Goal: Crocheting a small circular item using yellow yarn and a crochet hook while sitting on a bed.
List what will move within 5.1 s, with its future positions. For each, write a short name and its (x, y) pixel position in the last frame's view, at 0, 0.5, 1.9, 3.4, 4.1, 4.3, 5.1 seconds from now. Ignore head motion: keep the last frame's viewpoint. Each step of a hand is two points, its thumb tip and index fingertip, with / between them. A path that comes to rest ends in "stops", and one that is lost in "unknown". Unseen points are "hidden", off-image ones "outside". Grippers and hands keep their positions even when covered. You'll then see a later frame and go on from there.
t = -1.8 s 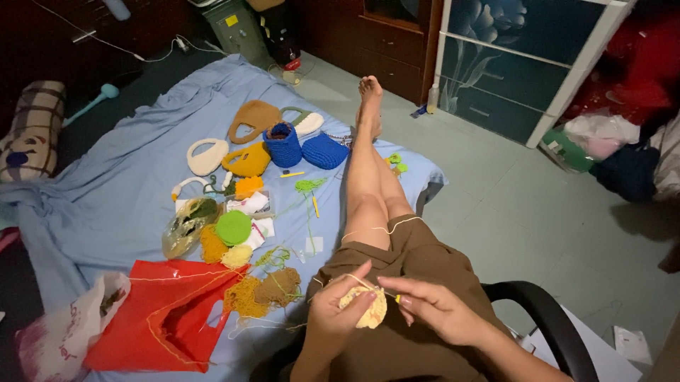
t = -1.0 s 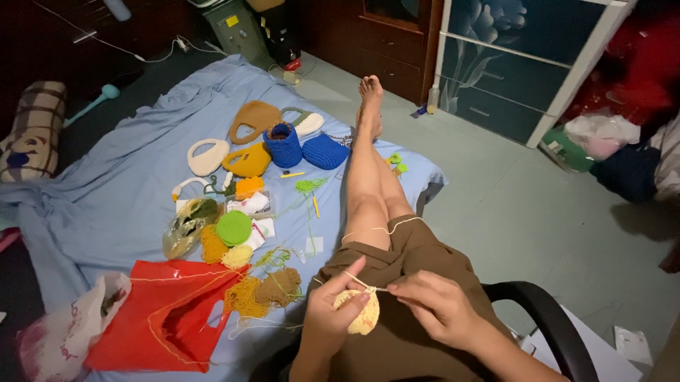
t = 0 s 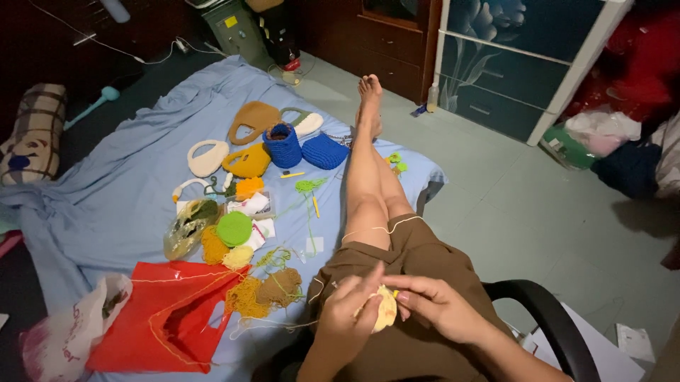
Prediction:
small pale yellow crochet circle: (382, 308) (384, 309) (385, 301) (385, 285) stops
yellow-handled crochet hook: (395, 294) (399, 289) (403, 288) (413, 281) stops
left hand: (375, 297)/(378, 264) (374, 297)/(368, 259) (388, 301)/(382, 259) (395, 305)/(378, 262) (393, 302)/(379, 260) stops
right hand: (401, 294)/(379, 279) (405, 293)/(384, 279) (403, 302)/(387, 275) (404, 296)/(398, 252) stops

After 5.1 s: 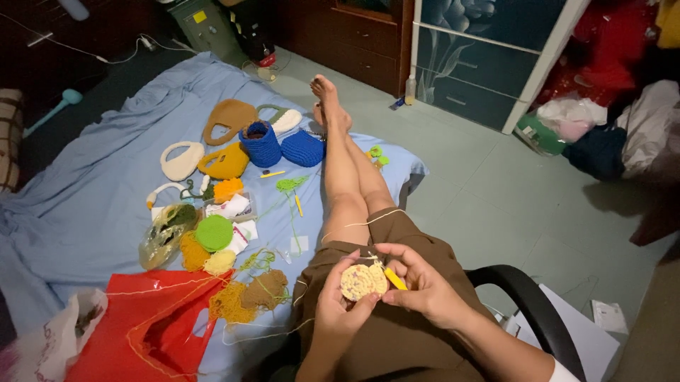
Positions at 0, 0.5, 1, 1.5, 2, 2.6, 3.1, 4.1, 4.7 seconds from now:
small pale yellow crochet circle: (363, 282) (364, 282) (364, 303) (364, 303) (364, 304) (366, 301) (369, 301) (376, 299) (376, 299)
right hand: (383, 297)/(375, 249) (384, 293)/(375, 248) (381, 309)/(366, 258) (380, 310)/(365, 261) (380, 310)/(365, 263) (384, 298)/(368, 257) (385, 300)/(369, 258) (387, 294)/(372, 253) (389, 293)/(373, 252)

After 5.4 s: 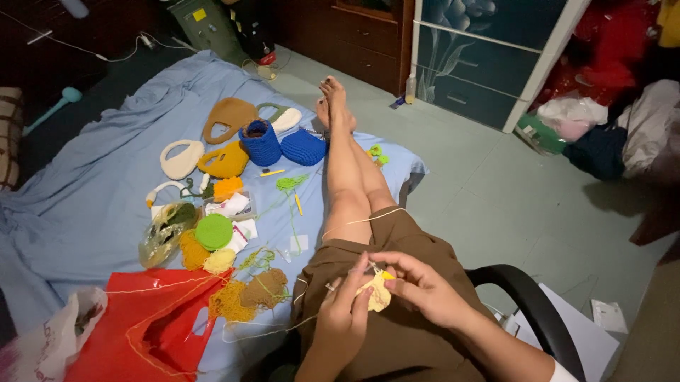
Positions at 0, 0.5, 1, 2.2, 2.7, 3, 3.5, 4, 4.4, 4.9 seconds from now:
small pale yellow crochet circle: (377, 294) (374, 304) (359, 308) (355, 291) (355, 298) (368, 290) (348, 296) (348, 299) (371, 294) (348, 308)
yellow-handled crochet hook: (387, 276) (389, 288) (368, 291) (390, 276) (389, 288) (380, 286) (376, 280) (387, 288) (380, 284) (376, 284)
left hand: (365, 290)/(365, 257) (365, 290)/(349, 249) (353, 292)/(344, 250) (349, 285)/(334, 247) (362, 292)/(359, 261) (364, 288)/(370, 285) (354, 287)/(340, 248) (355, 292)/(354, 255) (366, 289)/(364, 261) (354, 294)/(348, 256)
right hand: (386, 281)/(369, 257) (397, 294)/(378, 278) (404, 294)/(375, 293) (411, 284)/(369, 275) (393, 293)/(369, 281) (384, 289)/(369, 282) (392, 286)/(380, 278) (394, 289)/(374, 275) (385, 288)/(373, 281) (392, 291)/(379, 284)

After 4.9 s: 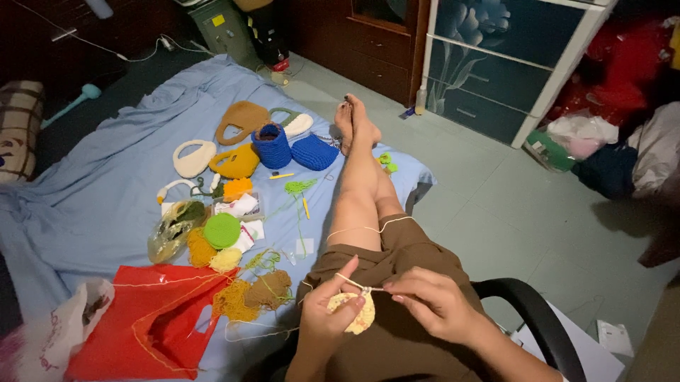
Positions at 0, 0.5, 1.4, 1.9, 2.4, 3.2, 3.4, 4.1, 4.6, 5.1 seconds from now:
small pale yellow crochet circle: (354, 312) (351, 315) (359, 310) (360, 288) (376, 280) (351, 296) (358, 299) (356, 298) (351, 302) (354, 304)
yellow-handled crochet hook: (384, 290) (395, 303) (377, 299) (375, 279) (375, 282) (374, 286) (393, 295) (381, 286) (383, 291) (391, 297)
left hand: (361, 299)/(356, 261) (356, 306)/(365, 272) (357, 295)/(363, 268) (358, 286)/(361, 264) (370, 288)/(364, 272) (357, 293)/(365, 278) (364, 297)/(368, 276) (362, 294)/(355, 260) (355, 296)/(354, 262) (360, 295)/(358, 262)
right hand: (399, 297)/(387, 289) (401, 302)/(388, 301) (412, 298)/(380, 298) (417, 295)/(379, 284) (396, 291)/(380, 278) (403, 298)/(374, 286) (400, 297)/(374, 286) stops

